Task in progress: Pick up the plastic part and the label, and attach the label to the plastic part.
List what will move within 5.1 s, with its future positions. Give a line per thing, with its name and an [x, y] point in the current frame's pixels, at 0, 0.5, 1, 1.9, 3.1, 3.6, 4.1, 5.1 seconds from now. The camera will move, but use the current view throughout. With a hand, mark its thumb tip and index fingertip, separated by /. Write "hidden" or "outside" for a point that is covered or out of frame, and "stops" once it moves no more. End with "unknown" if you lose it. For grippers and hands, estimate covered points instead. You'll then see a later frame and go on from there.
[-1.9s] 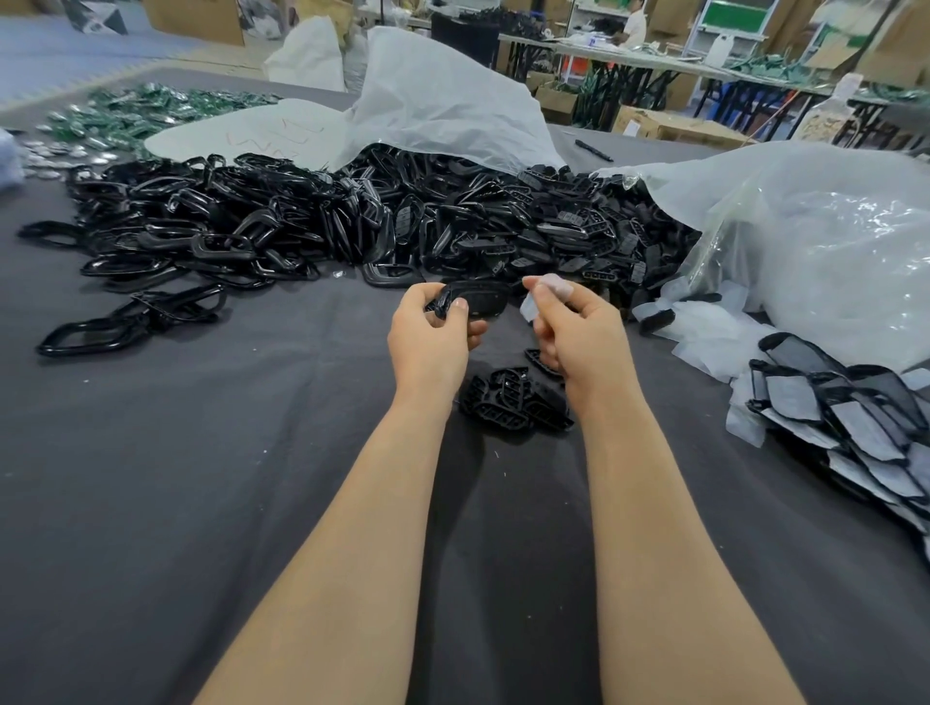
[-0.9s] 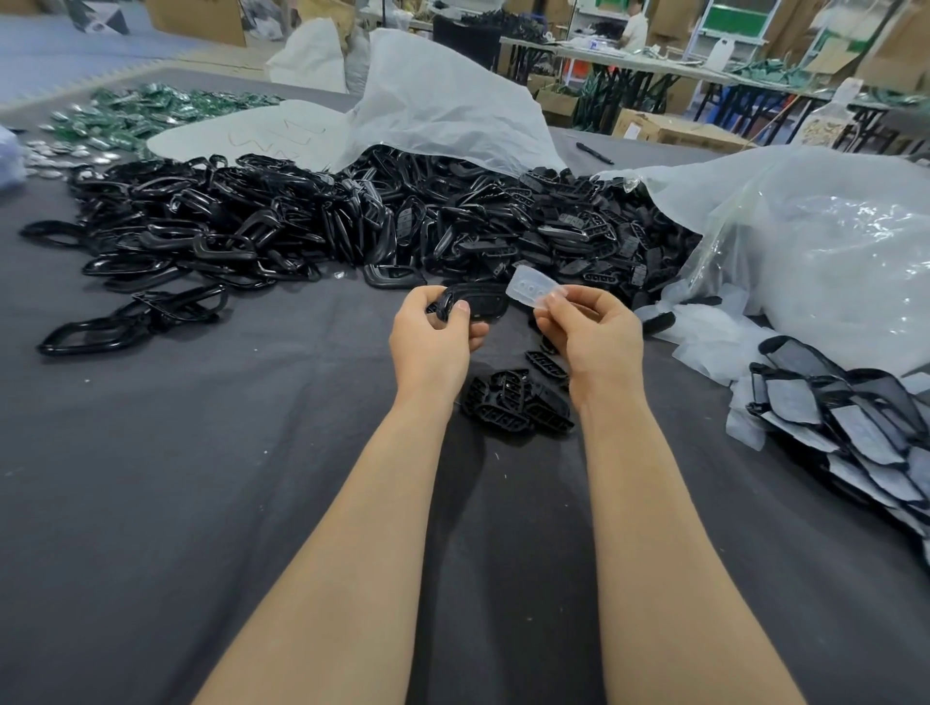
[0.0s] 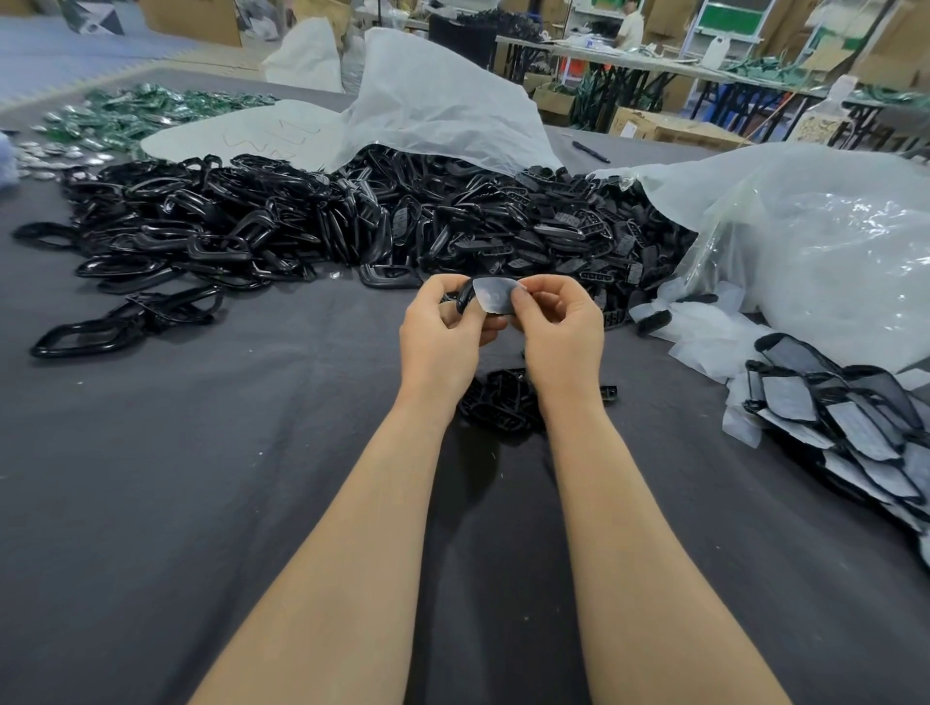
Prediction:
black oval plastic part: [488, 295] [496, 296] [500, 301] [501, 304] [483, 315] stops
translucent white label: [496, 295] [502, 296] [504, 301] [504, 304] [486, 316] [484, 318] [483, 317] [476, 314]
right hand: [516, 292]/[515, 288] [516, 294]/[519, 284] [518, 300]/[522, 294] [527, 299]/[522, 294] [498, 304]/[495, 299] [499, 314]/[504, 303] [498, 317]/[502, 302] [497, 306]/[490, 314]

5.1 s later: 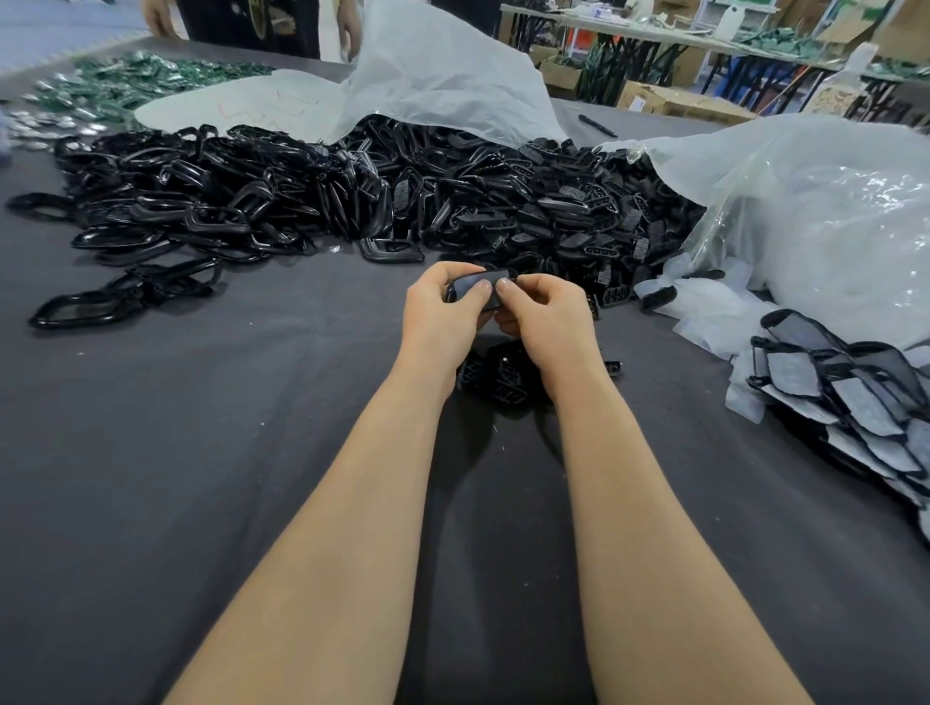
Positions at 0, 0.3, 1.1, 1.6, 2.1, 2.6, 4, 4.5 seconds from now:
black oval plastic part: [480, 288] [484, 293] [501, 289] [494, 289] [480, 289] [499, 282] [500, 290] [497, 293]
translucent white label: [478, 288] [484, 293] [502, 289] [499, 289] [487, 289] [500, 282] [500, 290] [498, 293]
right hand: [500, 280]/[492, 288] [507, 281]/[502, 281] [518, 287]/[510, 291] [503, 295]/[505, 288] [493, 298]/[490, 292] [511, 292]/[507, 287] stops

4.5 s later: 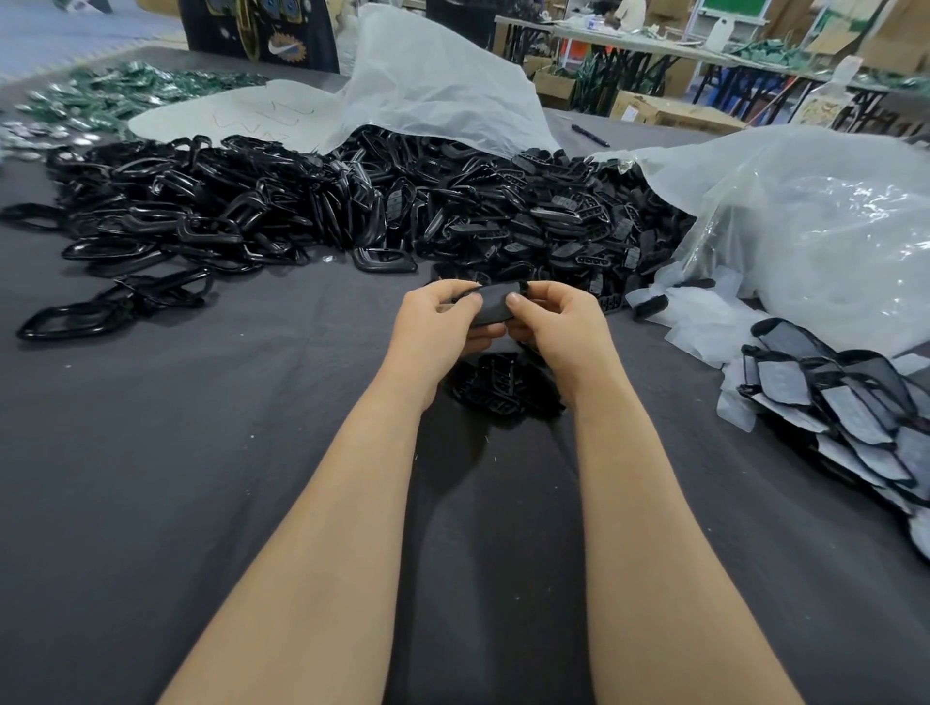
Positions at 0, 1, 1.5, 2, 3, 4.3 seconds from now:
black oval plastic part: [490, 302] [487, 304] [482, 295] [470, 292] [485, 297] [490, 307]
translucent white label: [491, 302] [487, 304] [484, 295] [476, 286] [488, 297] [493, 307]
left hand: [474, 294]/[487, 286] [479, 308]/[479, 289] [477, 301]/[481, 282] [467, 290]/[473, 277] [479, 294]/[492, 281] [475, 292]/[472, 297]
right hand: [508, 296]/[503, 290] [503, 299]/[507, 292] [505, 283]/[511, 276] [488, 289]/[501, 284] [508, 285]/[509, 291] [507, 305]/[511, 294]

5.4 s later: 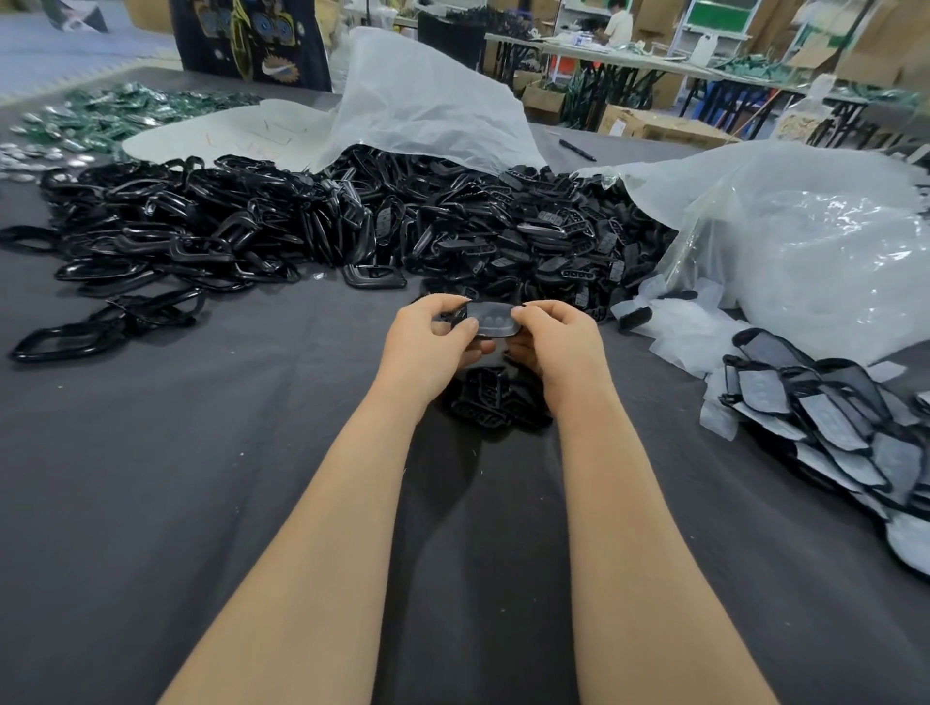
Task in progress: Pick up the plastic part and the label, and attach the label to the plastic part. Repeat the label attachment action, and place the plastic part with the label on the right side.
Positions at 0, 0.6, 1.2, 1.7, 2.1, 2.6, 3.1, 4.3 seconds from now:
black oval plastic part: [487, 318] [781, 358] [788, 362] [821, 415] stops
translucent white label: [491, 318] [781, 358] [788, 362] [821, 415] stops
black oval plastic frame: [373, 276] [373, 276] [373, 276] [373, 276] [368, 274] [395, 276] [410, 298] [462, 300]
small black plastic insert: hidden hidden hidden hidden hidden [428, 271] [546, 318] [485, 299]
left hand: [470, 321]/[474, 305] [770, 334]/[769, 332] [808, 321]/[789, 308] [403, 290]/[412, 275] [347, 281]/[352, 264] [395, 263]/[404, 268] [401, 291]/[412, 292] [437, 306]/[440, 284]
right hand: [511, 312]/[510, 310] [826, 369]/[826, 377] [826, 358]/[836, 361] [452, 304]/[434, 295] [381, 324]/[387, 266] [432, 259]/[424, 264] [551, 306]/[551, 306] [505, 303]/[505, 294]

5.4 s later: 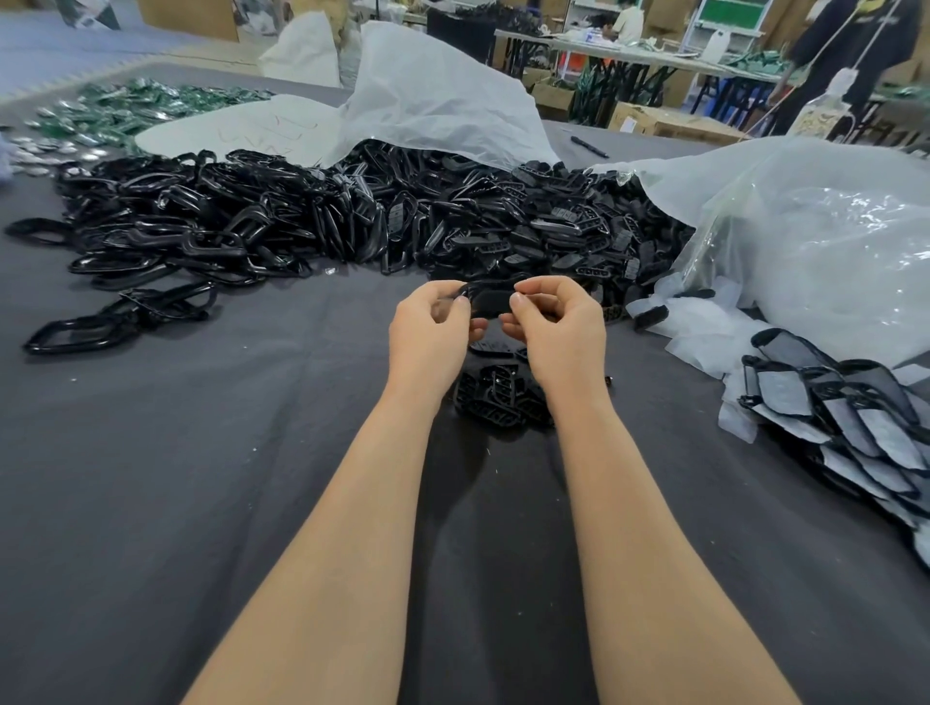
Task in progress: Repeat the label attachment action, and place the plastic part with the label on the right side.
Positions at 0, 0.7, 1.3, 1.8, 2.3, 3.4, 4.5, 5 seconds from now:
translucent white label: hidden hidden hidden hidden hidden [545, 285] [502, 300] [500, 299]
left hand: [459, 295]/[468, 280] [480, 301]/[477, 285] [482, 303]/[484, 293] [466, 299]/[462, 284] [468, 297]/[462, 277] [460, 294]/[456, 279] [478, 303]/[485, 282] [476, 301]/[487, 285]
right hand: [517, 296]/[516, 290] [518, 298]/[520, 289] [517, 302]/[520, 299] [633, 350]/[655, 355] [642, 351]/[654, 331] [561, 278]/[549, 283] [522, 292]/[527, 296] [520, 294]/[526, 285]

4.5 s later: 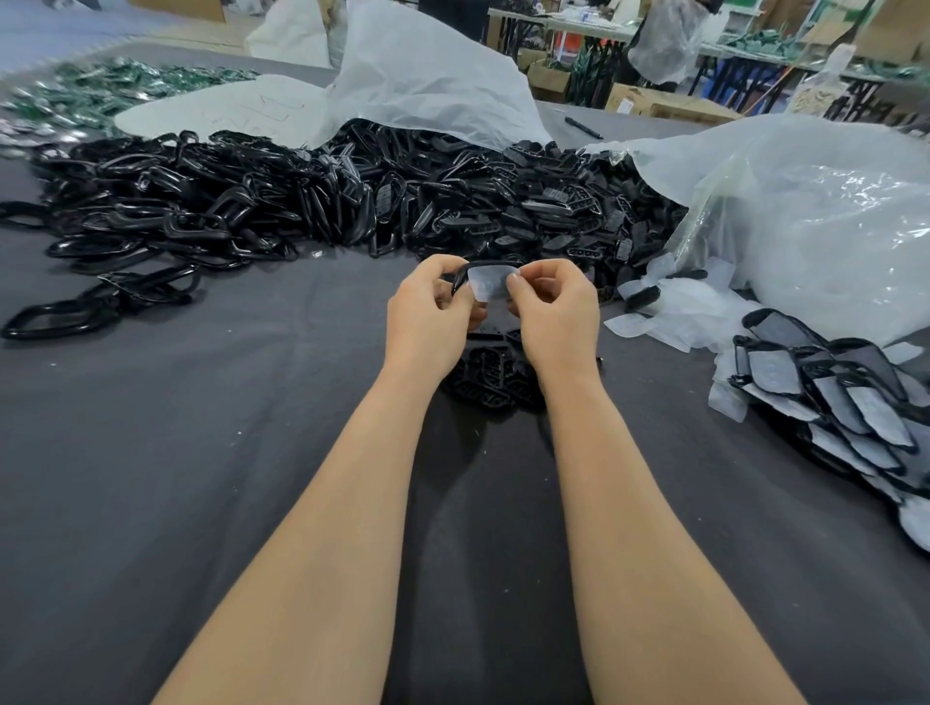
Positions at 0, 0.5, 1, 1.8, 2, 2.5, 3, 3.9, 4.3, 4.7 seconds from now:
translucent white label: [491, 282] [489, 281] [493, 284] [496, 284] [489, 286] [483, 278] [562, 239] [498, 275] stops
left hand: [467, 286]/[473, 264] [465, 283]/[476, 267] [469, 282]/[473, 260] [473, 284]/[480, 266] [467, 285]/[473, 268] [467, 282]/[460, 264] [452, 274]/[449, 258] [482, 280]/[483, 270] stops
right hand: [512, 274]/[517, 277] [510, 276]/[516, 266] [513, 279]/[504, 283] [514, 283]/[502, 286] [511, 275]/[520, 270] [501, 278]/[507, 272] [569, 259]/[578, 249] [516, 269]/[519, 268] [519, 269]/[529, 270] [518, 271]/[521, 263]

